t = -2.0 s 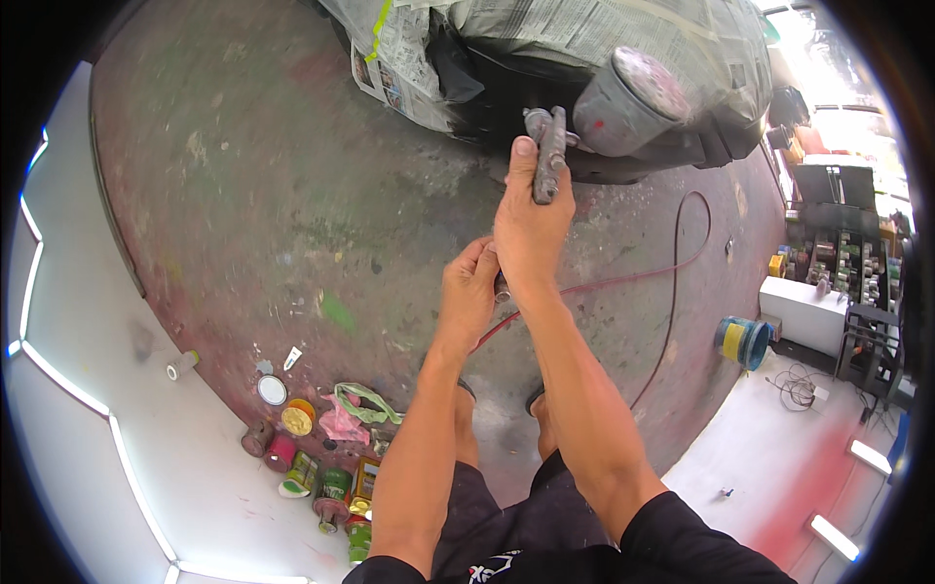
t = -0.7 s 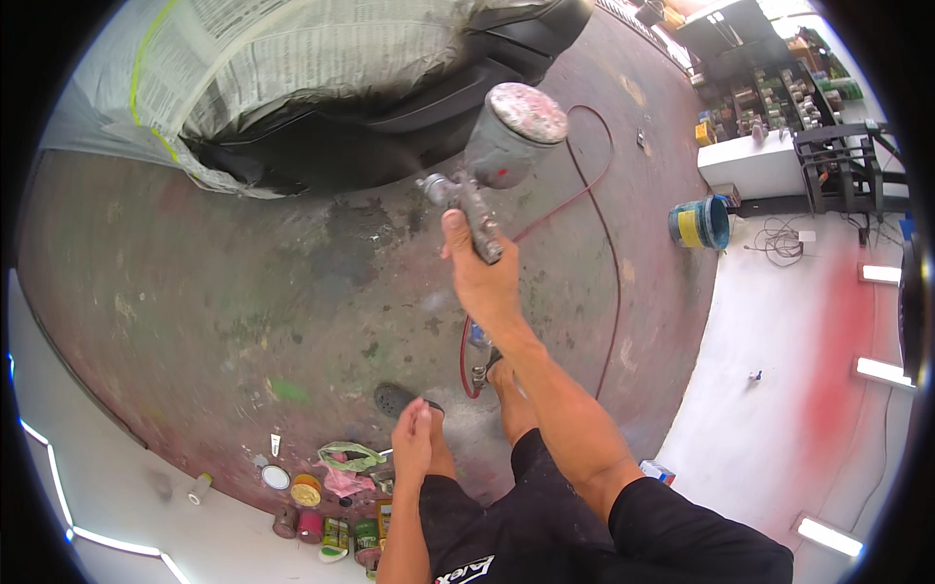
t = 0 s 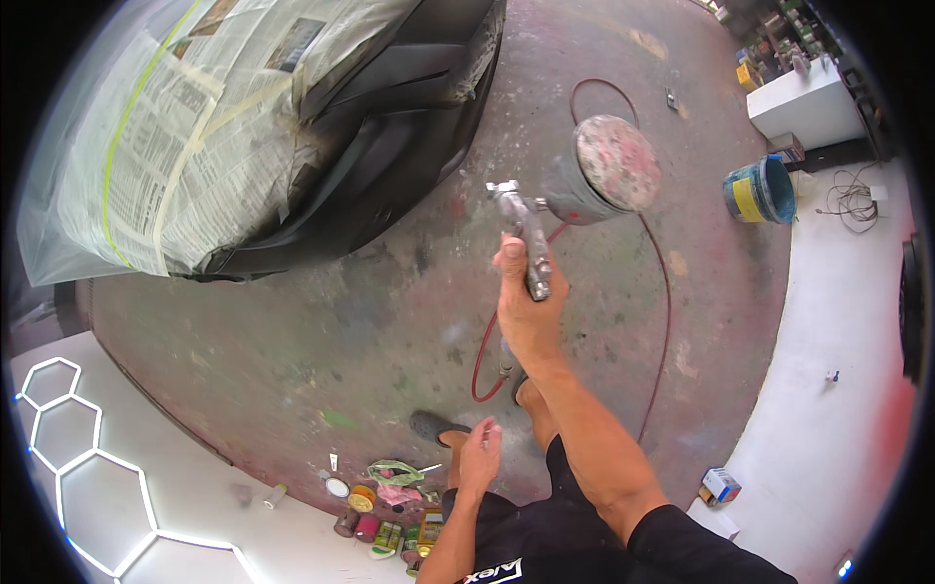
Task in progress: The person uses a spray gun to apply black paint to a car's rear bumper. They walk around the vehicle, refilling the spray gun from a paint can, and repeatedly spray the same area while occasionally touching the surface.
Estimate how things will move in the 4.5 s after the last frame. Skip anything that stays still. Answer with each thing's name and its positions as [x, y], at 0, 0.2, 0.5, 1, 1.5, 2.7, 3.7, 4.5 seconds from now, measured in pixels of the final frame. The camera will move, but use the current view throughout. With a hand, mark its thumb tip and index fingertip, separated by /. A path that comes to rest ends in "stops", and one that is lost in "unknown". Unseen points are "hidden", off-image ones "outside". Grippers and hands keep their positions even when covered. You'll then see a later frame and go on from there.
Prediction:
metal spray gun with paint cup: [532, 219] [495, 204] [594, 149] [564, 171] [496, 183] [576, 168] [549, 83] outside
round paint-speckled cup lid: [617, 162] [543, 112] [648, 83] [619, 133] [539, 143] [603, 119] [538, 48] outside
red air hose: [643, 222] [641, 163] [660, 150] [667, 153] [643, 155] [643, 141] [616, 170] [616, 144]
left hand: [496, 431]/[491, 422] [534, 419]/[526, 409] [538, 409]/[530, 401] [572, 371]/[562, 361] [501, 414]/[495, 408] [577, 229]/[577, 230] [639, 263]/[633, 273] [659, 180]/[661, 191]
right hand: [501, 243]/[495, 247] [487, 222]/[477, 232] [575, 156]/[557, 177] [551, 181]/[540, 182] [488, 195]/[484, 194] [587, 154]/[573, 184] [543, 83]/[552, 110] outside/[563, 0]

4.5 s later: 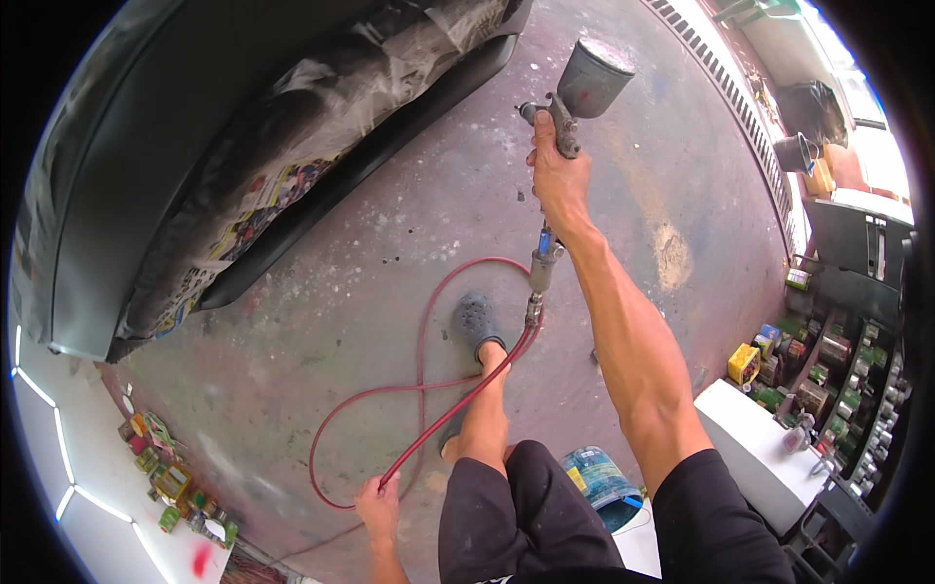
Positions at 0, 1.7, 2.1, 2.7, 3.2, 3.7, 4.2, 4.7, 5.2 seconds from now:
metal spray gun with paint cup: [562, 120] [374, 341] [298, 375] [365, 330] [635, 108] [687, 92] [699, 48] [668, 27] [612, 34]
round paint-speckled cup lid: [606, 55] [338, 296] [268, 329] [336, 266] [670, 62] [714, 45] [727, 14] outside [598, 3]
red air hose: [421, 387] [400, 433] [386, 446] [405, 420] [456, 383] [730, 168] [743, 97] [708, 83] [669, 78]
left hand: [394, 477]/[388, 483] [502, 451]/[507, 457] [460, 485]/[473, 489] [492, 487]/[493, 495] [572, 401]/[555, 400] [688, 152]/[683, 151] [703, 99]/[699, 103] [709, 111]/[687, 114] [728, 144]/[710, 141]
right hand: [539, 114]/[533, 158] [365, 349]/[349, 329] [286, 384]/[282, 366] [344, 341]/[354, 321] [621, 117]/[614, 120] [707, 81]/[681, 92] [720, 40]/[696, 49] [674, 23]/[656, 38] [621, 30]/[616, 57]

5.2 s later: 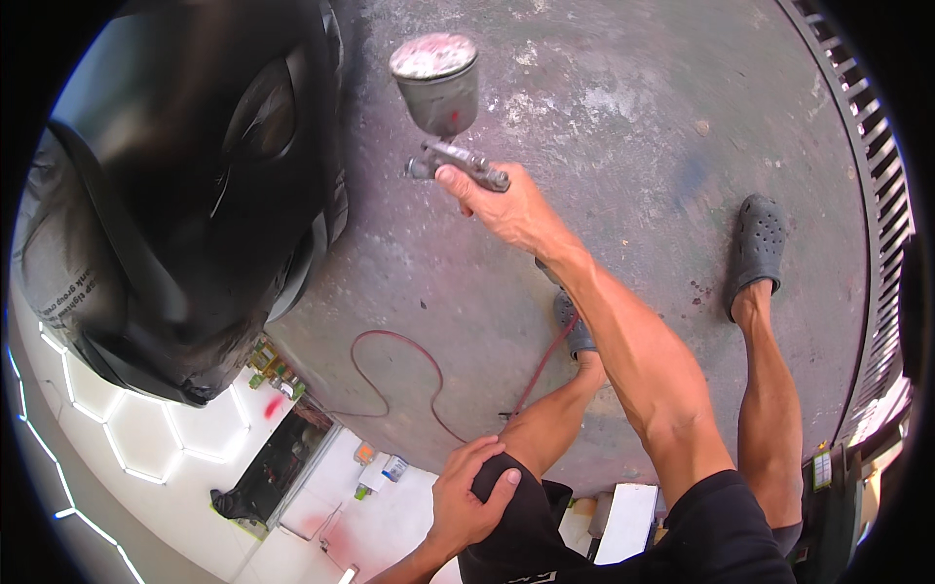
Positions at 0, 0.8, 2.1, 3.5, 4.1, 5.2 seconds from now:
metal spray gun with paint cup: [453, 155] outside [287, 470] hidden hidden hidden
round paint-speckled cup lid: [432, 55] hidden [223, 373] hidden hidden hidden
red air hose: [431, 365] [371, 353] [253, 491] hidden [136, 515] hidden
left hand: [514, 473]/[500, 445] [528, 443]/[512, 424] [594, 488]/[583, 482] [669, 489]/[651, 475] [716, 493]/[704, 482] unknown
right hand: [438, 173]/[466, 209] outside [291, 495]/[295, 465] unknown

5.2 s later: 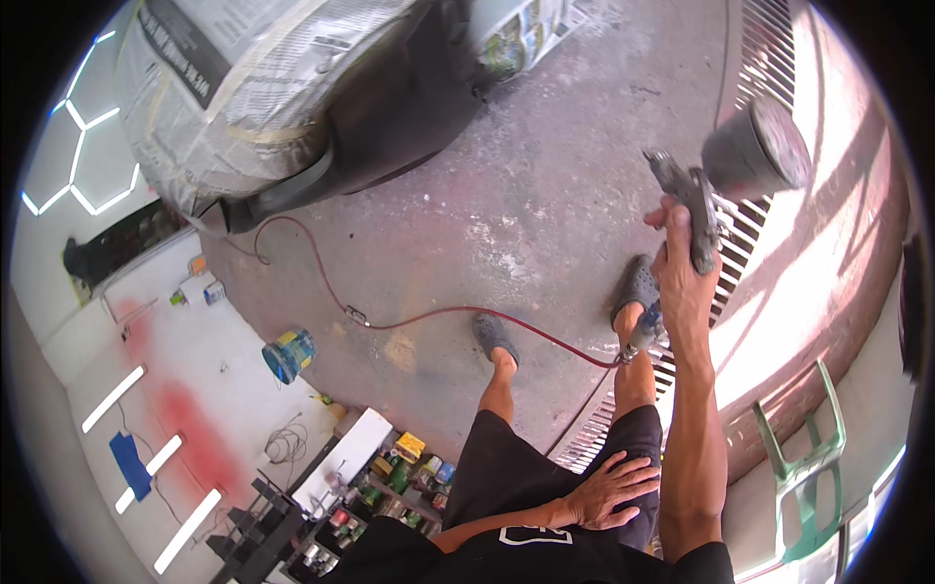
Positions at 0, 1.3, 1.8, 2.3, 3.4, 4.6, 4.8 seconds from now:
metal spray gun with paint cup: [694, 197] [262, 364] [241, 319] [294, 327] [233, 335] stops
round paint-speckled cup lid: [780, 142] [174, 403] [188, 287] [267, 305] [200, 354] [180, 333] [183, 336]
red air hose: [329, 285] [299, 413] [258, 392] [252, 336] [225, 292] [210, 295] [213, 295]
left hand: [634, 510]/[655, 480] [487, 470]/[490, 463] [474, 450]/[484, 446] [398, 385]/[415, 385] [338, 355]/[347, 346] unknown
right hand: [677, 205]/[658, 215] [262, 372]/[303, 344] [245, 336]/[262, 325] [292, 344]/[303, 328] [231, 341]/[244, 329] [229, 333]/[237, 317] [232, 336]/[242, 320]

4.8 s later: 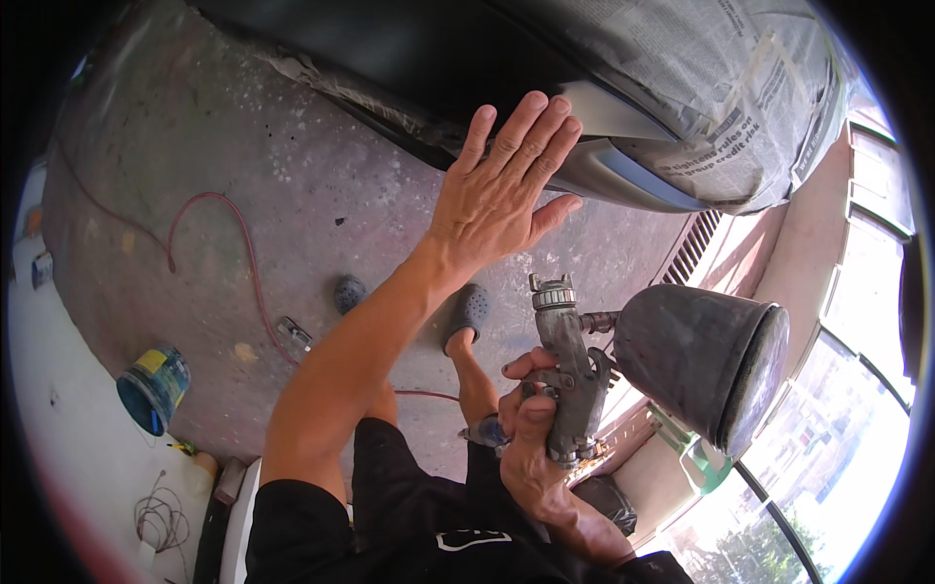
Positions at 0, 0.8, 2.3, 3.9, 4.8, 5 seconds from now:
metal spray gun with paint cup: [581, 374] [583, 377] [195, 368] hidden hidden hidden
round paint-speckled cup lid: [754, 380] [754, 386] [181, 344] hidden hidden hidden
red air hose: [253, 270] [259, 275] [104, 245] hidden hidden hidden
left hand: [573, 208]/[574, 120] [434, 229]/[388, 172] [195, 352]/[196, 347] unknown
right hand: [527, 398]/[533, 357] [535, 407]/[539, 361] [125, 407]/[109, 328] unknown

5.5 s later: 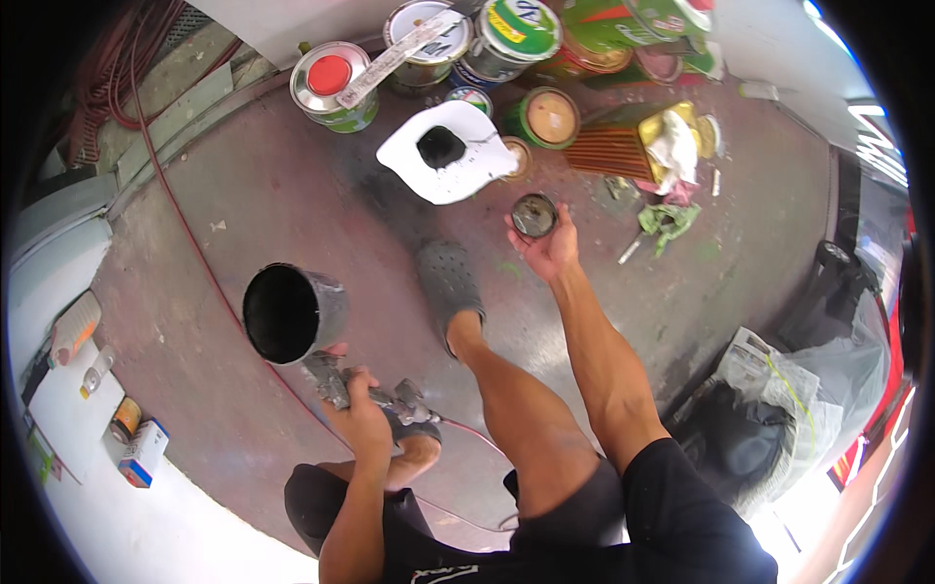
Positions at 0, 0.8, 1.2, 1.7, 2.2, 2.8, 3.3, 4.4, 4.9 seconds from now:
metal spray gun with paint cup: [318, 365] [345, 263] [340, 309] [320, 347] [336, 313] [352, 299] [352, 302] [367, 326] [337, 348]
round paint-speckled cup lid: [533, 216] hidden hidden [513, 215] stops
red air hose: [205, 263] [194, 258] [190, 258] [166, 219] [201, 296] [194, 302] [196, 313] [195, 287] [169, 223]
white paper paint strainer: [444, 150] [443, 142] [343, 209] [281, 254] [367, 223] [410, 237] [414, 246] [412, 239] [310, 246]
small open can of black paint: hidden hidden [411, 161] [437, 144] [522, 230] [374, 374] hidden [438, 437] [509, 128]
left hand: [357, 370]/[340, 348] [366, 296]/[340, 272] [355, 308]/[330, 290] [324, 323]/[310, 313] [353, 314]/[317, 293] [375, 319]/[339, 292] [373, 326]/[343, 295] [379, 316]/[356, 289] [346, 318]/[341, 311]
right hand: [563, 202]/[526, 200] [490, 188]/[483, 224] [458, 220]/[446, 277] [410, 158]/[459, 130] [477, 242]/[616, 127] [447, 340]/[349, 318] unknown

